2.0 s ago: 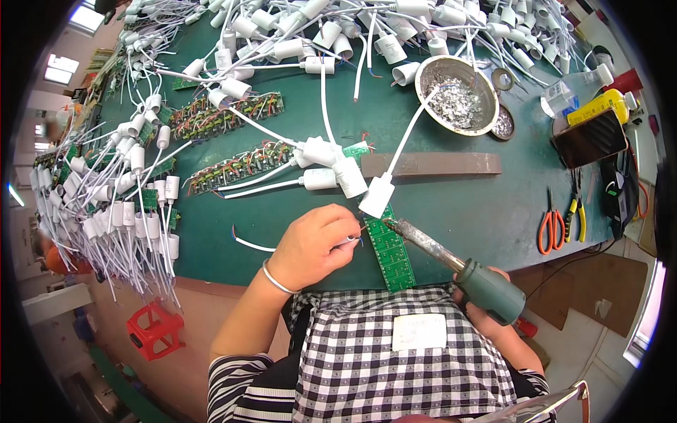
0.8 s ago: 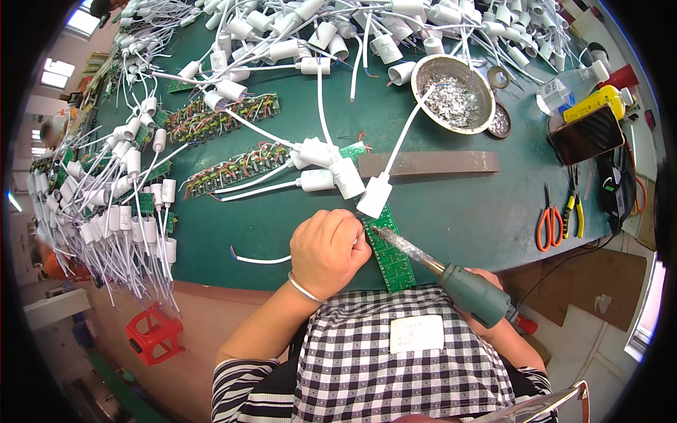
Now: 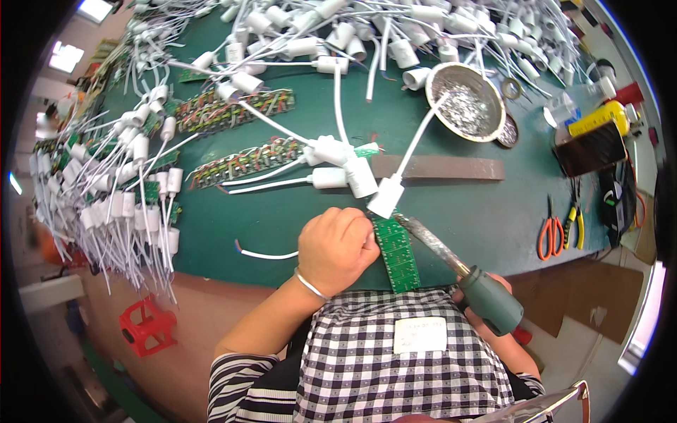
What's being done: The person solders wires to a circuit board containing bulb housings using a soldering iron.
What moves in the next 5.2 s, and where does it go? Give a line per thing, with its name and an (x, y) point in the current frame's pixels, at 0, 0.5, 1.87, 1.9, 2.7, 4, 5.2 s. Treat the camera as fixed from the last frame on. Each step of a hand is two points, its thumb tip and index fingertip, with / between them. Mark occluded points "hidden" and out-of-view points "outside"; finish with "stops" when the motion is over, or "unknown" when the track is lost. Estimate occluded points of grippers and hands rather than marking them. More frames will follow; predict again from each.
green soldering iron gun: (473, 282) (502, 258) (503, 261) (504, 261) (476, 284) (469, 290) (461, 289)
white bulb housing with cable: hidden hidden (334, 270) (342, 278) (351, 249) (353, 245) (352, 241)
left hand: (363, 234)/(362, 231) (369, 240)/(369, 225) (341, 275)/(347, 263) (350, 278)/(355, 267) (362, 249)/(364, 244) (364, 245)/(368, 240) (365, 250)/(370, 244)
right hand: (460, 304)/(465, 279) (493, 296)/(485, 258) (498, 294)/(482, 265) (495, 295)/(480, 266) (465, 311)/(462, 299) (457, 310)/(455, 296) (455, 313)/(462, 287)

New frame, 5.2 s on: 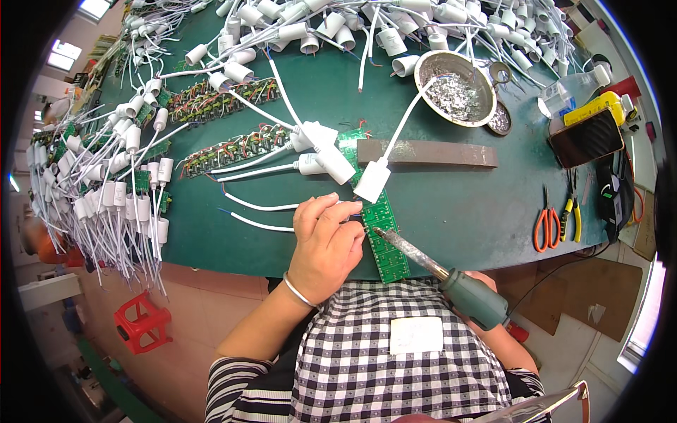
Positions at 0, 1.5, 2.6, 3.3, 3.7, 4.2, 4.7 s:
green soldering iron gun: (454, 281) (483, 267) (469, 290) (452, 289) stops
white bulb housing with cable: hidden (295, 32) (342, 254) (345, 250) stops
left hand: (352, 239)/(356, 233) (298, 39)/(300, 21) (355, 252)/(357, 248) (357, 251)/(356, 249) stops
right hand: (447, 305)/(454, 279) (470, 299)/(460, 264) (465, 309)/(460, 283) (461, 306)/(459, 279) (458, 331)/(460, 279) (452, 327)/(457, 278) (447, 316)/(460, 277)

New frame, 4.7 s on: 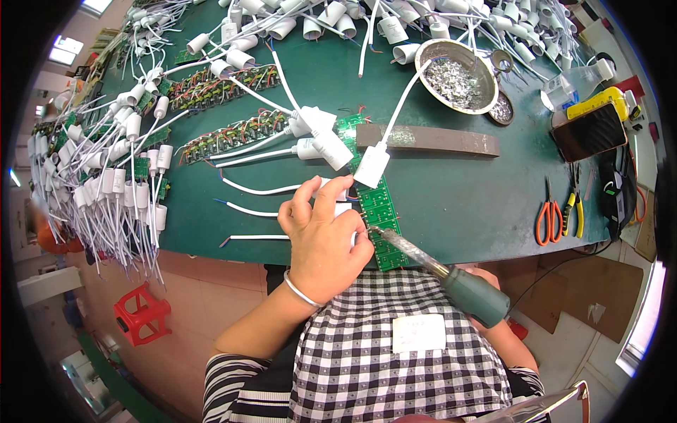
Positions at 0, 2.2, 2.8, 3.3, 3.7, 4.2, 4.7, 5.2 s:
green soldering iron gun: (455, 280) (452, 276) (533, 218) (640, 129) (607, 160) (562, 192) (532, 184) (484, 192)
white bulb housing with cable: hidden hidden hidden hidden hidden (319, 24) outside (311, 277)
right hand: (446, 308)/(460, 269) (464, 296)/(462, 272) (529, 244)/(531, 222) (620, 144)/(620, 130) unknown

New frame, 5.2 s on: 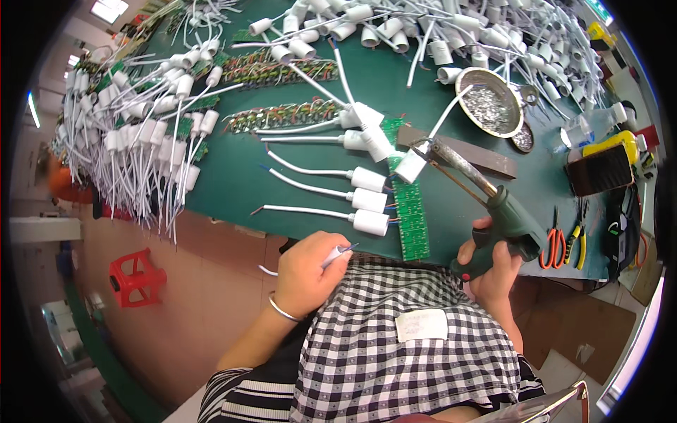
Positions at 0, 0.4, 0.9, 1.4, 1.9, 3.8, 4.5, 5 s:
green soldering iron gun: (500, 206) (486, 223) (474, 304) (466, 301) (473, 297) (466, 301) (462, 294) (482, 296)
white bulb housing with cable: (331, 257) (344, 260) (359, 254) (359, 254) (361, 253) hidden hidden hidden
left hand: (347, 256)/(343, 245) (356, 258)/(358, 253) (372, 256)/(371, 253) (375, 257)/(372, 255) (373, 252)/(372, 249) unknown
right hand: (502, 243)/(492, 213) (491, 264)/(477, 232) (465, 328)/(466, 308) (459, 321)/(461, 303) (458, 325)/(464, 301) (460, 308)/(457, 296) (449, 322)/(460, 294) (466, 314)/(466, 295)

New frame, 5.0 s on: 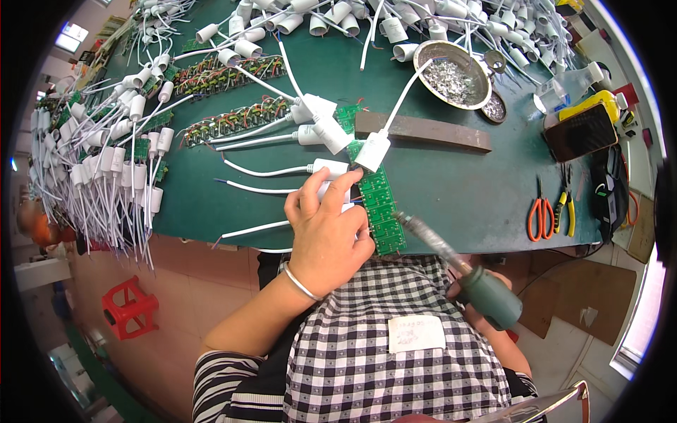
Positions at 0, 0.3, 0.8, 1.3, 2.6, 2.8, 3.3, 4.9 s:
green soldering iron gun: (472, 279) (471, 275) (475, 266) (484, 248) (483, 275) (483, 274) (492, 269) (457, 289)
white bulb housing with cable: hidden (346, 238) (347, 238) (341, 237) (341, 237) (341, 237) (364, 205) (377, 204)
white bulb housing with cable: hidden hidden hidden hidden (344, 256) (340, 286) (345, 232) (350, 251)
right hand: (457, 300)/(454, 281) (460, 294)/(454, 281) (459, 276)/(451, 270) (478, 282)/(459, 246) (469, 287)/(454, 274) (466, 291)/(454, 277) (482, 298)/(465, 269) (451, 305)/(451, 294)

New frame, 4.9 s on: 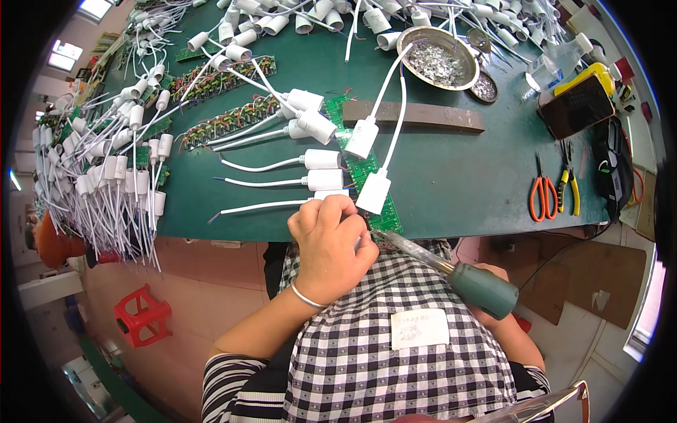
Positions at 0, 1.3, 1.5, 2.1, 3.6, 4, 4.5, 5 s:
green soldering iron gun: (461, 276) (457, 269) (455, 271) (481, 94) (510, 109) (517, 108) (529, 113) (548, 137)
right hand: (456, 293)/(456, 282) (455, 290)/(453, 280) (455, 293)/(455, 280) (492, 122)/(465, 102) (511, 132)/(493, 110) (517, 136)/(497, 112) (525, 138)/(505, 118) (543, 165)/(524, 138)

